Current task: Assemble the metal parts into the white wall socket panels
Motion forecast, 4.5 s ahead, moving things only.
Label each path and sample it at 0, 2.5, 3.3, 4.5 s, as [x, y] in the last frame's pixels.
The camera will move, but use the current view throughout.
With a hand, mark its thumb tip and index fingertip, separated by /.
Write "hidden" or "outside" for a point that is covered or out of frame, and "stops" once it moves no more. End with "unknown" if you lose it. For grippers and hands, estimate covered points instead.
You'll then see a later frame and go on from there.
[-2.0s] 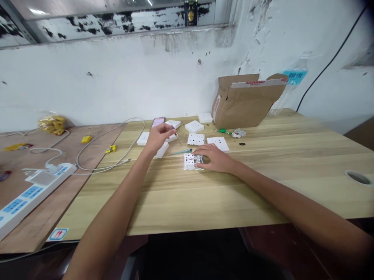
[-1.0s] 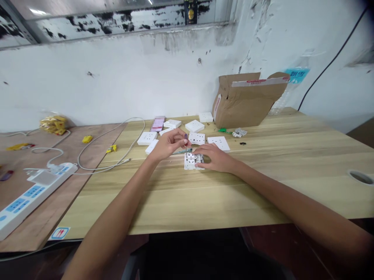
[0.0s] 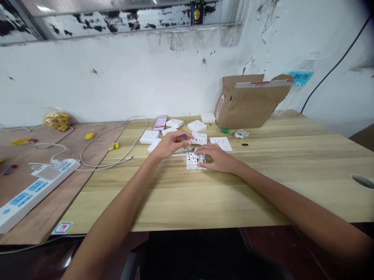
left hand: [194, 144]/[191, 142] [193, 153]/[187, 151] [194, 144]/[191, 145] [197, 142]/[199, 142]
right hand: [197, 165]/[193, 156] [185, 154]/[187, 154] [201, 155]/[197, 152] [193, 155]/[193, 155]

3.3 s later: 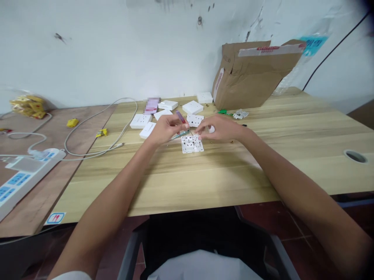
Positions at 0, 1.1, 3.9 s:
left hand: [191, 126]/[187, 127] [194, 123]/[196, 123] [195, 129]/[193, 127]
right hand: [199, 138]/[194, 134] [190, 138]/[189, 139] [190, 135]/[191, 136]

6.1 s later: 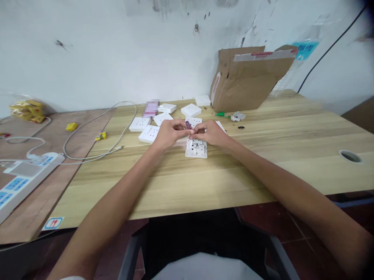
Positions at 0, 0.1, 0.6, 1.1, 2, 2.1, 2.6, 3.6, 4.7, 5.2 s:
white socket panel with exposed metal parts: [196, 148] [198, 150] [198, 147] [198, 142] [187, 143] [182, 148] [186, 152] stops
left hand: [196, 131]/[190, 131] [196, 130]/[189, 131] [200, 132]/[189, 134] [197, 132]/[194, 132] [194, 129]/[193, 129] [194, 132]/[190, 131] [193, 129]/[195, 129] [196, 137]/[188, 134] [193, 140]/[189, 138] [193, 138]/[186, 138]
right hand: [189, 138]/[192, 139] [189, 138]/[193, 139] [191, 140]/[195, 142] [189, 141]/[192, 140] [188, 139]/[186, 141] [187, 139]/[185, 141] [189, 138]/[185, 141] [188, 140]/[189, 141] stops

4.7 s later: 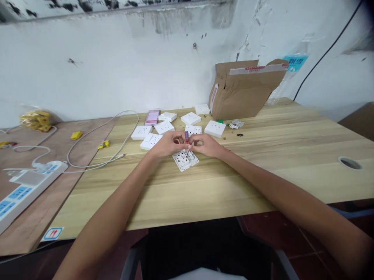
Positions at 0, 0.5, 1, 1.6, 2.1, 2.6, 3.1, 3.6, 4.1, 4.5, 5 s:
white socket panel with exposed metal parts: [186, 159] [186, 159] [186, 159] [186, 159] [188, 159] [192, 158] [191, 158] [191, 160] [192, 161] [191, 161] [194, 157]
left hand: [192, 148]/[188, 146] [193, 146]/[186, 146] [193, 146]/[185, 147] [190, 138]/[188, 137] [188, 134]/[190, 133] [188, 132]/[191, 133] [194, 134]/[187, 135] [186, 131]/[191, 129] [189, 138]/[185, 135] [193, 139]/[180, 135] [184, 135]/[189, 134]
right hand: [187, 150]/[189, 149] [186, 150]/[189, 150] [186, 148]/[189, 152] [185, 149]/[185, 151] [185, 149]/[185, 151] [193, 157]/[188, 150] [192, 156]/[188, 150] [191, 157]/[187, 152] [191, 155]/[187, 152] [192, 155]/[190, 152] [194, 151]/[193, 149]

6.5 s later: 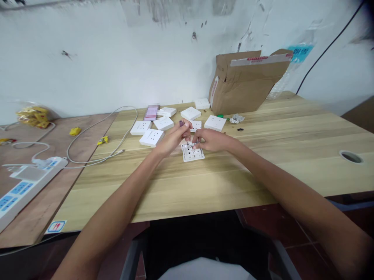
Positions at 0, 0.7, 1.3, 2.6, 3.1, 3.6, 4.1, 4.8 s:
purple-handled screwdriver: [183, 129] [185, 129] [186, 129] [177, 122] [183, 128] [186, 137] [185, 138] hidden
left hand: [189, 124]/[190, 130] [196, 138]/[182, 139] [190, 137]/[186, 138] [181, 126]/[176, 130] [180, 133]/[180, 136] [181, 139]/[179, 142] [178, 136]/[181, 140] [183, 136]/[181, 142]
right hand: [193, 147]/[193, 145] [193, 147]/[193, 143] [186, 142]/[187, 143] [191, 137]/[188, 135] [196, 138]/[192, 140] [194, 146]/[188, 147] [190, 142]/[186, 142] [193, 160]/[185, 143]

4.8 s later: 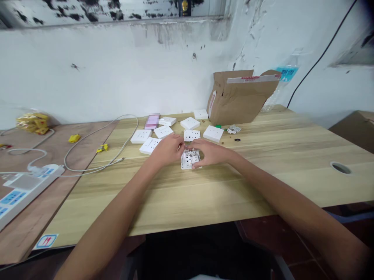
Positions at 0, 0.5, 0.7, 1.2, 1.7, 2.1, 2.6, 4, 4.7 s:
white socket panel with exposed metal parts: [191, 159] [189, 153] [190, 155] [189, 155] [189, 153] [187, 145] [186, 142] [188, 142] [190, 139]
left hand: [183, 145]/[181, 151] [180, 140]/[177, 146] [181, 144]/[179, 150] [184, 146]/[183, 151] [179, 142]/[180, 149] [184, 142]/[182, 143] [183, 140]/[180, 141] [188, 141]/[186, 134] [184, 138]/[184, 138]
right hand: [193, 169]/[184, 152] [190, 157]/[183, 144] [191, 159]/[184, 147] [191, 160]/[185, 149] [191, 158]/[184, 145] [190, 151]/[183, 138] [190, 145]/[189, 134] [190, 145]/[188, 136] [193, 143]/[193, 138]

